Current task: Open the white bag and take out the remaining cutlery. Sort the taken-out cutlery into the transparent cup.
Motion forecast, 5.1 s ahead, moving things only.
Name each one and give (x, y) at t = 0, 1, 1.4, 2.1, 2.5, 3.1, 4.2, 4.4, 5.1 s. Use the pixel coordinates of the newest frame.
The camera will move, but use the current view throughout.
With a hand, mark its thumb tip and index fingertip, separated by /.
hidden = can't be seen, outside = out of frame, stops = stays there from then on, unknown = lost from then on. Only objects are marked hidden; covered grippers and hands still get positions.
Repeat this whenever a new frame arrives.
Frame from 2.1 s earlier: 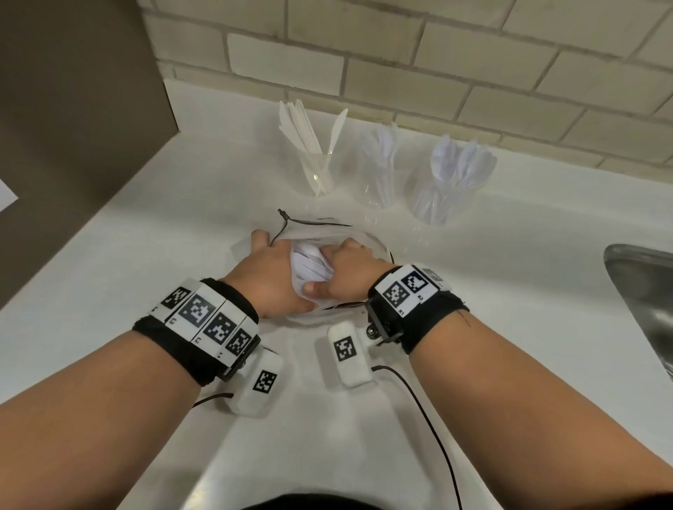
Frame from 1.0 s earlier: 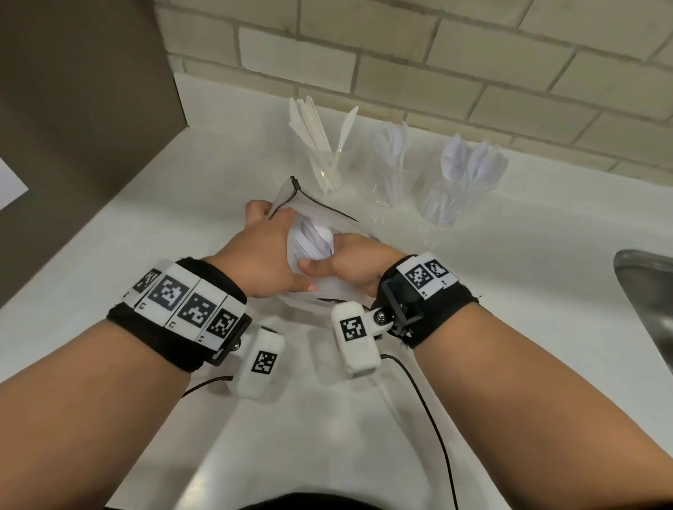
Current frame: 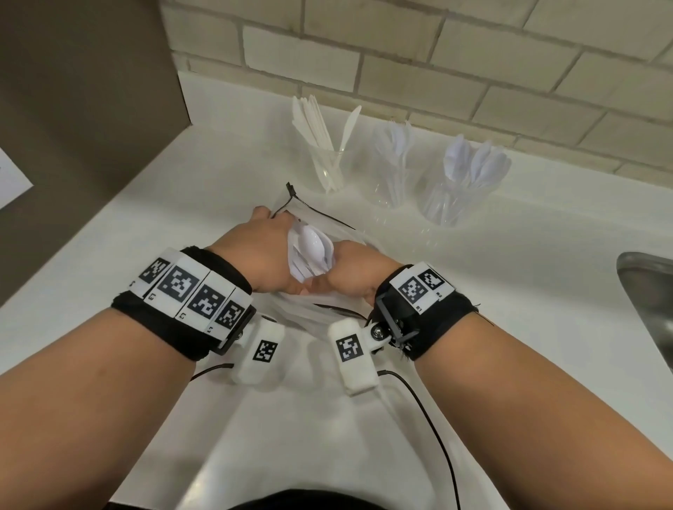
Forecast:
white mesh zipper bag: (316, 258) (297, 267) (228, 222) (175, 205) stops
bunch of white plastic cutlery, mostly spoons: (311, 252) (326, 223) (399, 140) (392, 119) (350, 168) (324, 197) (305, 230) stops
few white plastic knives: hidden hidden hidden hidden hidden hidden (339, 184) (344, 167) (352, 195)
left hand: (310, 293)/(297, 240) (275, 265)/(289, 215) (177, 224)/(166, 188) (305, 190)/(352, 231) (311, 191)/(358, 198) (368, 208)/(368, 208) (338, 229)/(342, 227) (344, 227)/(346, 225) (335, 220)/(341, 227)
right hand: (303, 285)/(309, 269) (297, 254)/(294, 236) (360, 141)/(367, 125) (335, 143)/(346, 125) (307, 209)/(312, 179) (308, 265)/(300, 259) (346, 140)/(346, 159) (338, 146)/(338, 166) (346, 143)/(330, 154)

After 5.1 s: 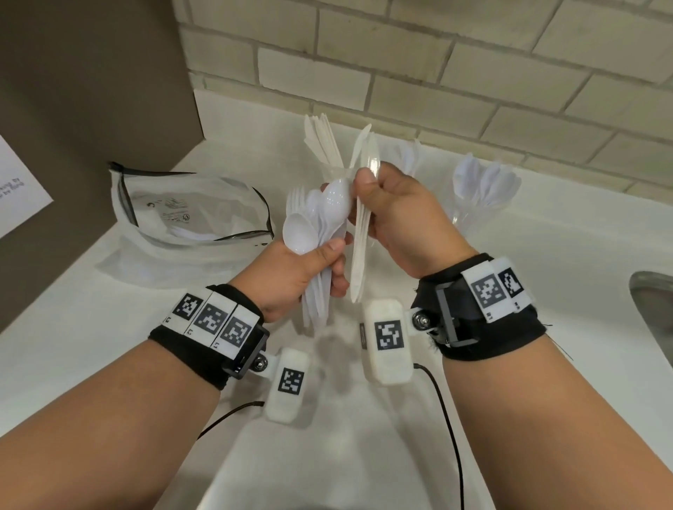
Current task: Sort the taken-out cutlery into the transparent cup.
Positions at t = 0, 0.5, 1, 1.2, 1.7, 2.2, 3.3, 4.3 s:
bunch of white plastic cutlery, mostly spoons: (317, 247) (307, 246) (299, 235) (300, 232) (331, 222) (383, 230) (362, 193) (355, 190)
few white plastic knives: (364, 216) (362, 193) (367, 91) (353, 122) (329, 131) hidden hidden hidden
few white plastic forks: hidden hidden hidden hidden hidden hidden (447, 132) (487, 100)
left hand: (347, 240)/(352, 246) (335, 227)/(340, 237) (324, 210)/(321, 227) (327, 210)/(324, 224) (359, 204)/(360, 207) (415, 213)/(409, 215) (374, 197)/(375, 193) (364, 191)/(368, 187)
right hand: (359, 166)/(343, 175) (359, 148)/(348, 155) (356, 71)/(362, 87) (343, 120)/(348, 130) (371, 132)/(367, 127) (404, 182)/(410, 182) (482, 107)/(493, 115) (477, 86)/(474, 96)

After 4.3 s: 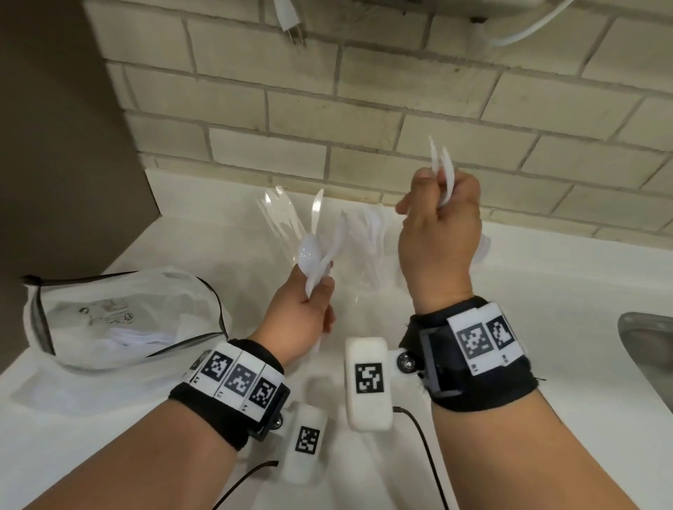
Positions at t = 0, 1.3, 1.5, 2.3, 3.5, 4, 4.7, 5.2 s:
bunch of white plastic cutlery, mostly spoons: (318, 273) (309, 282) (306, 288) (307, 295) (339, 309) (356, 301) (359, 310) (358, 322)
few white plastic forks: (442, 184) (397, 258) (424, 195) hidden hidden hidden hidden hidden
left hand: (326, 275)/(331, 268) (322, 279)/(328, 271) (321, 277)/(329, 277) (322, 277)/(331, 277) (353, 280)/(366, 301) (337, 281)/(359, 292) (356, 290)/(374, 300) (363, 297)/(384, 315)
right hand: (428, 171)/(428, 179) (386, 238)/(394, 226) (405, 178)/(406, 169) (375, 192)/(365, 186) (357, 275)/(340, 262) (396, 257)/(384, 234) (366, 256)/(355, 253) (356, 273)/(337, 283)

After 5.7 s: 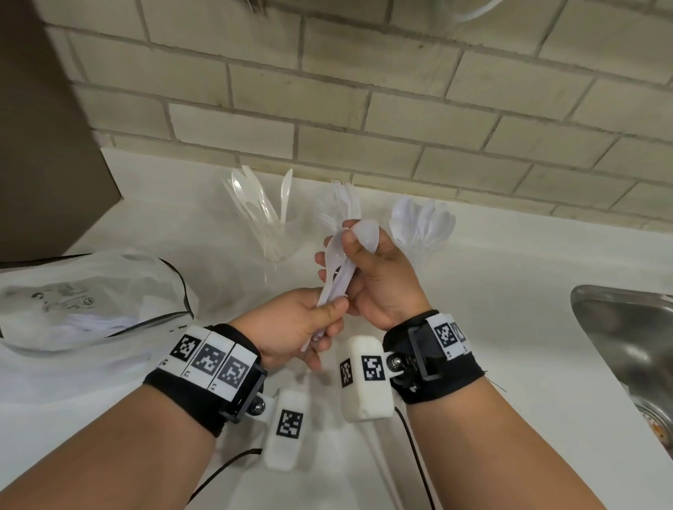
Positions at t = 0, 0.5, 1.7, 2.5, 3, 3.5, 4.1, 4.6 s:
white mesh zipper bag: (89, 315) (89, 315) (49, 314) (68, 330) (64, 332) (66, 337) (40, 347) (44, 348)
bunch of white plastic cutlery, mostly spoons: (339, 276) (366, 243) hidden hidden hidden hidden hidden hidden
bunch of white plastic cutlery: hidden hidden hidden (90, 346) (83, 338) (86, 344) (74, 343) (74, 341)
left hand: (347, 300)/(353, 318) (350, 318)/(334, 294) (138, 364)/(112, 312) (58, 425)/(107, 358) (83, 416)/(112, 353) (90, 424)/(108, 357) (45, 393)/outside (57, 407)/(25, 329)
right hand: (345, 234)/(346, 225) (369, 229)/(380, 200) (116, 275)/(90, 274) (115, 358)/(126, 340) (125, 344)/(124, 334) (117, 348)/(102, 327) (119, 349)/(121, 348) (103, 350)/(94, 340)

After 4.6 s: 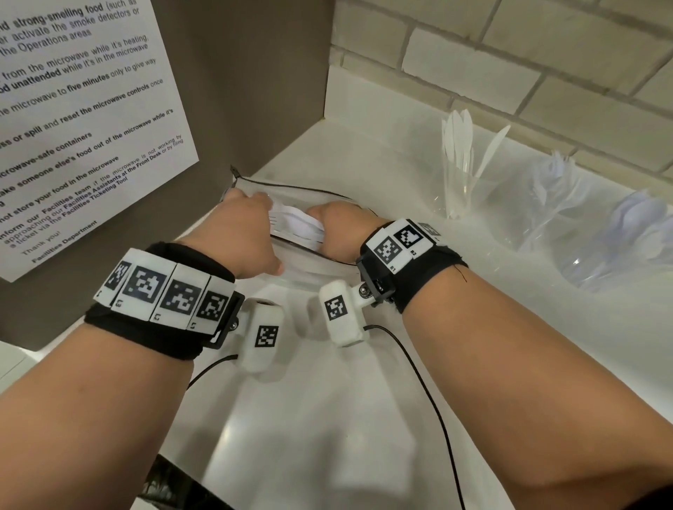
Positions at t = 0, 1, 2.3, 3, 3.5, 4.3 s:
bunch of white plastic cutlery: (297, 225) (371, 141) (572, 191) (439, 197) (458, 209) (407, 216)
few white plastic knives: hidden hidden hidden hidden (484, 182) (582, 145)
left hand: (282, 270)/(270, 203) (311, 262)/(291, 217) (510, 180)/(532, 231) (482, 186)/(484, 202) (480, 237)/(495, 214) (437, 187)/(441, 205)
right hand: (315, 240)/(306, 230) (341, 148)/(346, 127) (502, 248)/(515, 217) (479, 221)/(490, 227) (465, 198)/(474, 198) (610, 109)/(613, 106)

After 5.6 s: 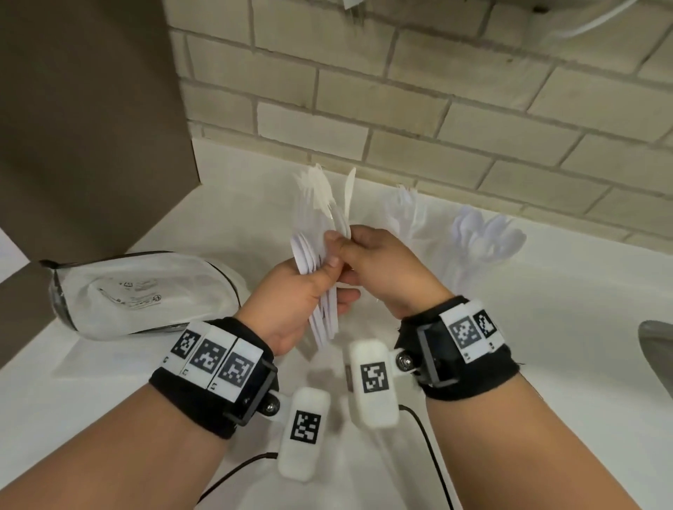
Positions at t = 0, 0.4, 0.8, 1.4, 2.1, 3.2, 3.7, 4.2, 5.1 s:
bunch of white plastic cutlery: (318, 279) (314, 285) (326, 281) (314, 296) (321, 280) (388, 287) (532, 206) (479, 240) hidden
few white plastic forks: hidden (410, 201) (372, 224) (458, 163) (458, 182) hidden hidden hidden hidden
left hand: (339, 254)/(353, 261) (341, 268)/(354, 282) (355, 281)/(362, 297) (344, 281)/(355, 299) (351, 256)/(357, 273) (406, 306)/(403, 307) (311, 295)/(300, 259) (223, 369)/(199, 320) (168, 364)/(167, 322)
right hand: (327, 233)/(328, 257) (386, 187)/(383, 193) (334, 223)/(336, 216) (467, 134)/(457, 137) (435, 166)/(450, 160) (399, 265)/(387, 257) (584, 190)/(560, 168) (501, 239)/(505, 220) (178, 334)/(185, 301)

